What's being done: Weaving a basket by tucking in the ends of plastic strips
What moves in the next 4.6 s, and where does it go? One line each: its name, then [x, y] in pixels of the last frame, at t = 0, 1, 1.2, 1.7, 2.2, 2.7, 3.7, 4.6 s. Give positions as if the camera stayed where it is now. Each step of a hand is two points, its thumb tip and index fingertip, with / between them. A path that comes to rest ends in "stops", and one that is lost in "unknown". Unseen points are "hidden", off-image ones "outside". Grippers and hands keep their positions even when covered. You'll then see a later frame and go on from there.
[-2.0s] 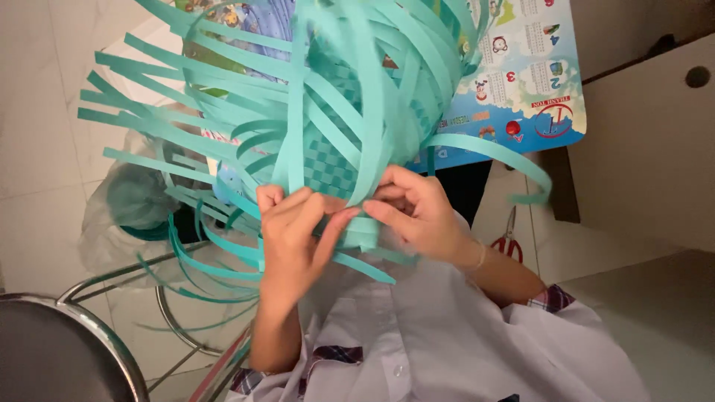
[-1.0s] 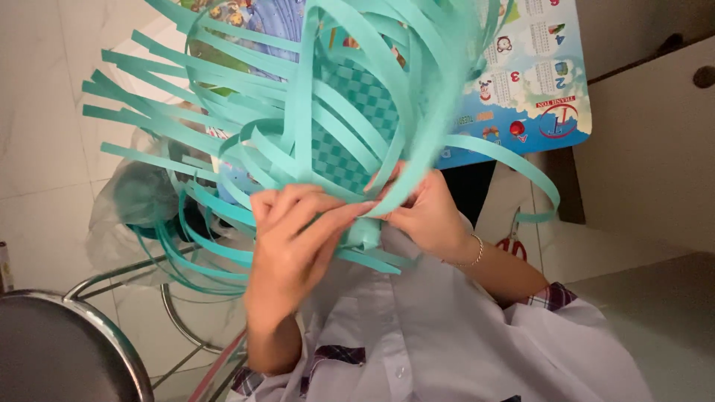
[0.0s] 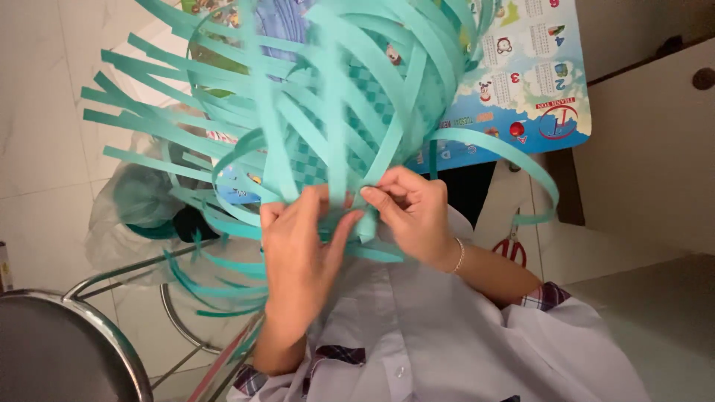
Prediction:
left hand: [357, 210]/[335, 211] [340, 185]/[350, 197] [350, 190]/[352, 195] [317, 171]/[334, 156] [310, 160]/[314, 157] [341, 160]/[331, 138] [384, 160]/[389, 162] [350, 200]/[351, 200]
right hand: [366, 190]/[381, 206] [370, 186]/[351, 191] [359, 202]/[359, 199] [368, 192]/[375, 198] [383, 196]/[397, 202] [399, 206]/[402, 208] [380, 180]/[391, 156] [401, 145]/[396, 180]

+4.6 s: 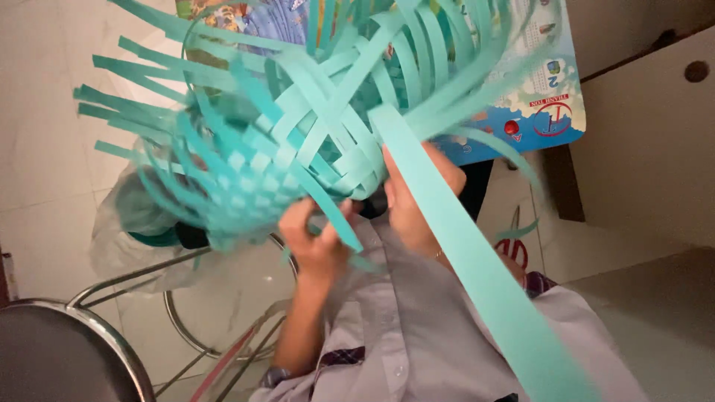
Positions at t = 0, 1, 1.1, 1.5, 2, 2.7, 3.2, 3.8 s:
teal plastic-strip woven basket: [330, 117] [344, 104] [344, 98] [350, 100] [347, 96] [346, 95] [347, 93] [333, 91]
left hand: [345, 203]/[346, 202] [357, 203]/[348, 147] [364, 202]/[334, 114] [344, 136]/[315, 70] [372, 188]/[351, 161] [367, 185]/[372, 143] [364, 188]/[367, 149] [362, 183]/[362, 150]
right hand: [393, 147]/[388, 181] [395, 152]/[386, 119] [398, 150]/[394, 113] [399, 138]/[391, 99] [393, 136]/[387, 92] [392, 138]/[372, 135] [390, 130]/[373, 131] [374, 118]/[372, 123]

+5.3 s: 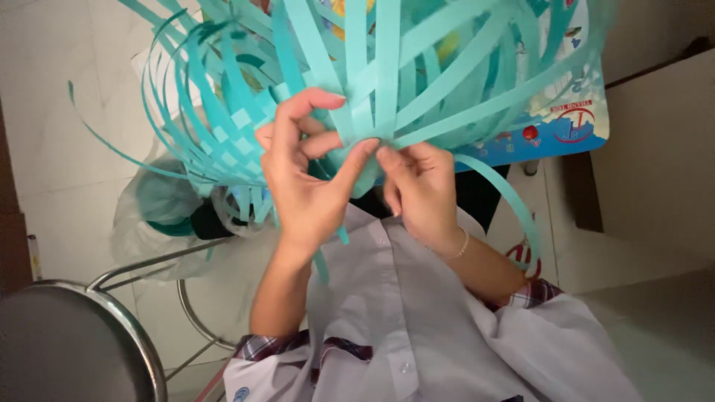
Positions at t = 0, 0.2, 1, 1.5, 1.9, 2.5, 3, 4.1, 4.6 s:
left hand: [372, 138]/[338, 107] [367, 137]/[319, 113] [357, 151]/[332, 108] [347, 149]/[305, 110] [346, 155]/[291, 101] [346, 149]/[256, 83] [368, 149]/[285, 85] [336, 143]/[333, 111] [362, 181]/[298, 153]
right hand: [384, 150]/[396, 182] [394, 145]/[399, 194] [392, 143]/[390, 147] [387, 147]/[387, 146] [386, 138]/[370, 138] [391, 140]/[371, 138] [400, 144]/[381, 151] [410, 142]/[392, 158] [410, 152]/[392, 152]

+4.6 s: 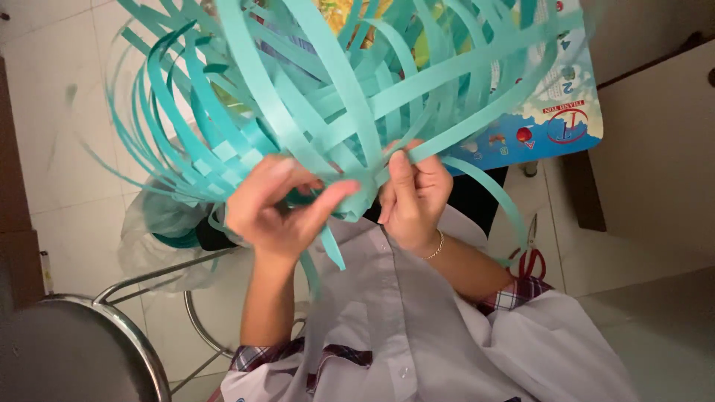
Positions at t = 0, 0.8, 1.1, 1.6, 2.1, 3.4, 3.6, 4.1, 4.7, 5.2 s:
teal plastic-strip woven basket: [344, 109] [343, 111] [344, 114] [345, 110] [337, 112] [330, 120] [326, 120] [327, 119] [319, 121] [325, 123]
left hand: [352, 188]/[285, 164] [323, 179]/[304, 146] [332, 194]/[311, 166] [383, 175]/[341, 112] [379, 184]/[378, 149] [352, 177]/[344, 142] [346, 179]/[337, 144] [348, 178]/[344, 148] [341, 169]/[326, 133] [356, 177]/[348, 140]
right hand: [399, 158]/[382, 159] [400, 159]/[384, 160] [394, 161]/[379, 164] [396, 164]/[379, 163] [384, 153]/[371, 162] [376, 141]/[389, 101] [359, 137]/[363, 93] [359, 132]/[368, 81] [409, 135]/[399, 134] [380, 135]/[368, 112]

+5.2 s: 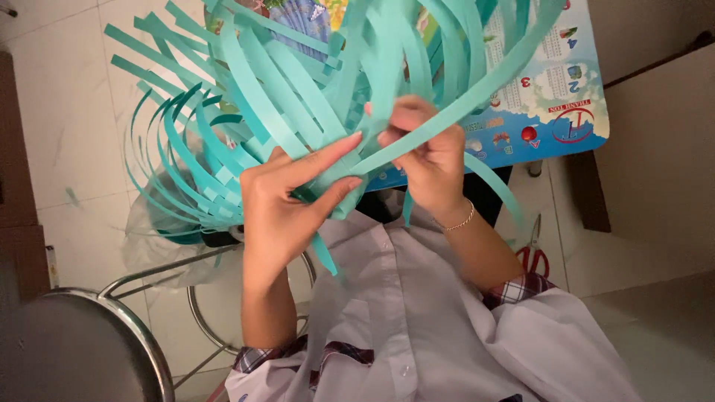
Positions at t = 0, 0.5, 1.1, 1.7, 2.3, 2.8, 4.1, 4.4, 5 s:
left hand: [360, 176]/[353, 138] [352, 173]/[344, 133] [345, 172]/[333, 133] [331, 113]/[327, 71] [334, 113]/[330, 72] [344, 127]/[339, 79] [352, 164]/[351, 131] [345, 162]/[341, 130] [337, 158]/[332, 123]
right hand: [385, 133]/[373, 110] [379, 132]/[387, 115] [397, 124]/[394, 85] [379, 88]/[375, 49] [380, 84]/[376, 56] [381, 98]/[379, 90] [407, 125]/[406, 84] [396, 121]/[399, 90] [432, 122]/[422, 120]

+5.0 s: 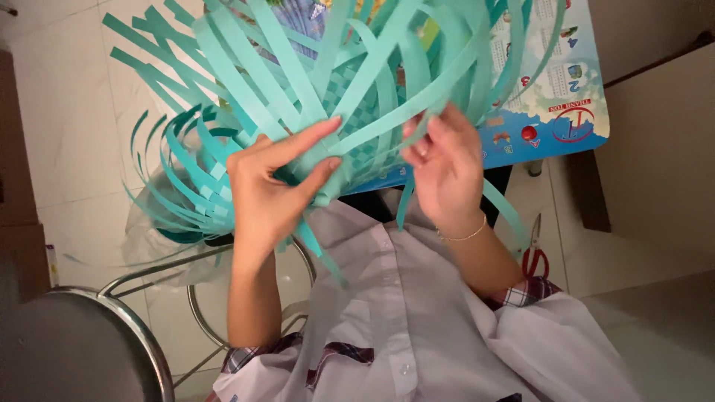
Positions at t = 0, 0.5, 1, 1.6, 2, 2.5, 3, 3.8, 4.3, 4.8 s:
left hand: [337, 158]/[331, 122] [331, 153]/[324, 112] [347, 178]/[358, 159] [343, 174]/[349, 153] [344, 170]/[350, 147] [348, 175]/[359, 156] [348, 178]/[359, 161] [344, 178]/[359, 166] [364, 194]/[384, 179] [349, 180]/[374, 156]
right hand: [432, 121]/[422, 119] [472, 179]/[462, 174] [402, 62]/[401, 63] [429, 87]/[399, 68] [430, 112]/[443, 86] [436, 112]/[437, 61] [438, 122]/[413, 111] [400, 136]/[420, 126] [378, 129]/[406, 114] [381, 121]/[403, 70]

